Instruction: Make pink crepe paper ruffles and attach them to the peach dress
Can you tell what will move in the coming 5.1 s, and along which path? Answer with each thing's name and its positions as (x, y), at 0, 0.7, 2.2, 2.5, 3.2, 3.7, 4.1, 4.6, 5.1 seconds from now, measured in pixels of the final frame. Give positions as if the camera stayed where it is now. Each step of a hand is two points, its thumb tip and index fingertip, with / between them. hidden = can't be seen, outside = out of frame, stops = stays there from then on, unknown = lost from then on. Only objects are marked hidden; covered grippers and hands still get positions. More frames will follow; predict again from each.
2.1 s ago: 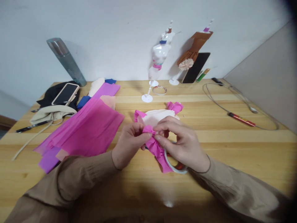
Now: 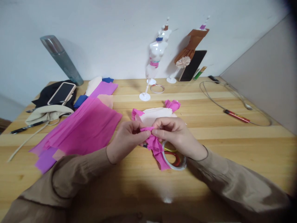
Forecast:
pink crepe paper ruffle strip: (155, 144) (155, 143) (154, 138) (154, 138) (154, 139) (154, 139) (154, 139) (154, 138) (155, 135)
peach dress on mini mannequin: (155, 113) (155, 113) (149, 112) (149, 112) (149, 113) (150, 111) (154, 111) stops
white tape roll: (174, 155) (175, 154) (173, 151) (173, 151) (173, 151) (173, 151) (173, 151) (174, 151) (172, 148)
left hand: (154, 134)/(147, 138) (145, 121)/(142, 128) (140, 115)/(146, 120) (139, 116)/(147, 121) (142, 114)/(146, 121) stops
right hand: (150, 131)/(155, 134) (151, 128)/(160, 133) (150, 116)/(150, 120) (149, 116)/(149, 121) (149, 117)/(152, 120) (146, 116)/(154, 121) (154, 123)/(155, 128) (151, 128)/(153, 130) (151, 124)/(155, 127)

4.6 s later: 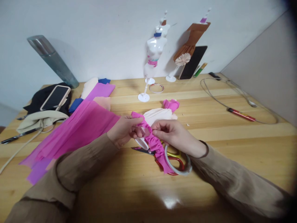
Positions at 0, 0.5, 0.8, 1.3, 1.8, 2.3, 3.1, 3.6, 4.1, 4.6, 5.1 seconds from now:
pink crepe paper ruffle strip: (155, 144) (156, 141) (156, 140) (159, 140) (160, 139) (160, 137) (163, 133) (160, 135) (160, 136) (158, 135) (157, 137)
white tape roll: (178, 158) (176, 155) (176, 155) (176, 154) (177, 155) (177, 152) stops
left hand: (144, 119)/(143, 125) (143, 119)/(145, 125) (144, 120)/(146, 126) (144, 119)/(145, 127) (144, 120)/(145, 127) (142, 129)/(142, 131) (152, 127)/(150, 132) (152, 128)/(149, 132) (149, 128)/(149, 131) (148, 126)/(148, 129) (148, 125)/(149, 128)
right hand: (151, 133)/(154, 135) (152, 129)/(156, 132) (150, 125)/(155, 133) (151, 128)/(148, 125) (150, 126)/(157, 131) (151, 125)/(157, 132) (154, 119)/(154, 123) (151, 124)/(158, 130) (152, 125)/(158, 131) stops

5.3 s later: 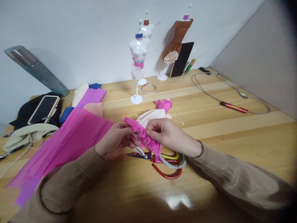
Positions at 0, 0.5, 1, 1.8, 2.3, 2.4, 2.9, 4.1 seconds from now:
pink crepe paper ruffle strip: (150, 142) (149, 142) (149, 143) (147, 142) (148, 144) (148, 144) (150, 143) (153, 134)
left hand: (140, 130)/(141, 133) (138, 136)/(139, 136) (137, 116)/(138, 135) (138, 126)/(137, 131) (137, 126)/(137, 132) (138, 126)/(137, 132) (137, 126)/(138, 133) (152, 140)/(147, 145)
right hand: (147, 132)/(152, 137) (146, 132)/(152, 137) (145, 133)/(152, 138) (145, 134)/(153, 140) (146, 134)/(155, 140) (147, 134)/(155, 140) (148, 138)/(152, 141) (155, 128)/(162, 130)

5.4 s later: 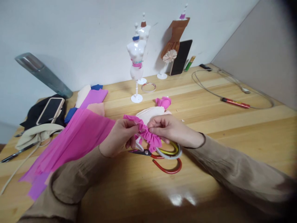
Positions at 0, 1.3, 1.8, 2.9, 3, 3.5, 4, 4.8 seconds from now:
pink crepe paper ruffle strip: (150, 136) (150, 136) (149, 136) (153, 129) (153, 130) (151, 135) (149, 138) (150, 137)
left hand: (144, 128)/(137, 135) (143, 133)/(140, 133) (145, 135)/(142, 136) (142, 128)/(140, 138) stops
right hand: (147, 132)/(151, 132) (147, 131)/(151, 133) (151, 131)/(153, 134) (148, 124)/(158, 128) (148, 122)/(157, 126) (149, 128)/(156, 132) (147, 131)/(153, 135) (148, 131)/(154, 136)

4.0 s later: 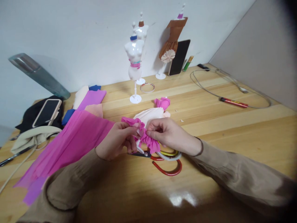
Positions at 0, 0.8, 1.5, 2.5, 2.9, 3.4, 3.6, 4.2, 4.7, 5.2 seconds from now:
left hand: (143, 129)/(139, 138) (142, 128)/(139, 136) (143, 130)/(139, 136) (139, 119)/(138, 132) (145, 122)/(139, 132) (145, 123)/(141, 133) (141, 124)/(139, 134) (150, 124)/(140, 131) (142, 125)/(138, 130) (141, 126)/(137, 130)
right hand: (146, 133)/(153, 137) (147, 133)/(153, 138) (147, 133)/(156, 138) (146, 132)/(155, 138) (143, 124)/(155, 135) (142, 123)/(154, 133) (143, 121)/(154, 134) (144, 125)/(153, 134) (144, 126)/(153, 134) (144, 128)/(153, 135)

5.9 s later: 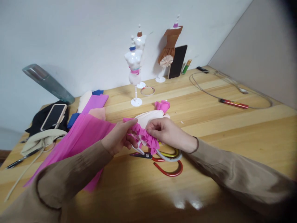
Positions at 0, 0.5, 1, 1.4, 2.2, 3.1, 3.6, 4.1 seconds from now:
pink crepe paper ruffle strip: (148, 137) (149, 134) (147, 136) (146, 136) (142, 139) stops
left hand: (138, 121)/(139, 132) (132, 117)/(136, 133) (147, 149)/(142, 149) (141, 149)/(143, 145) (133, 141)/(134, 143) (142, 153)/(138, 147) (149, 148)/(145, 147) (150, 146)/(147, 150)
right hand: (147, 132)/(151, 135) (147, 127)/(152, 130) (146, 131)/(151, 133) (146, 133)/(149, 134) (144, 137)/(143, 137) (144, 135)/(142, 134) (144, 136)/(142, 135) (154, 131)/(149, 134)

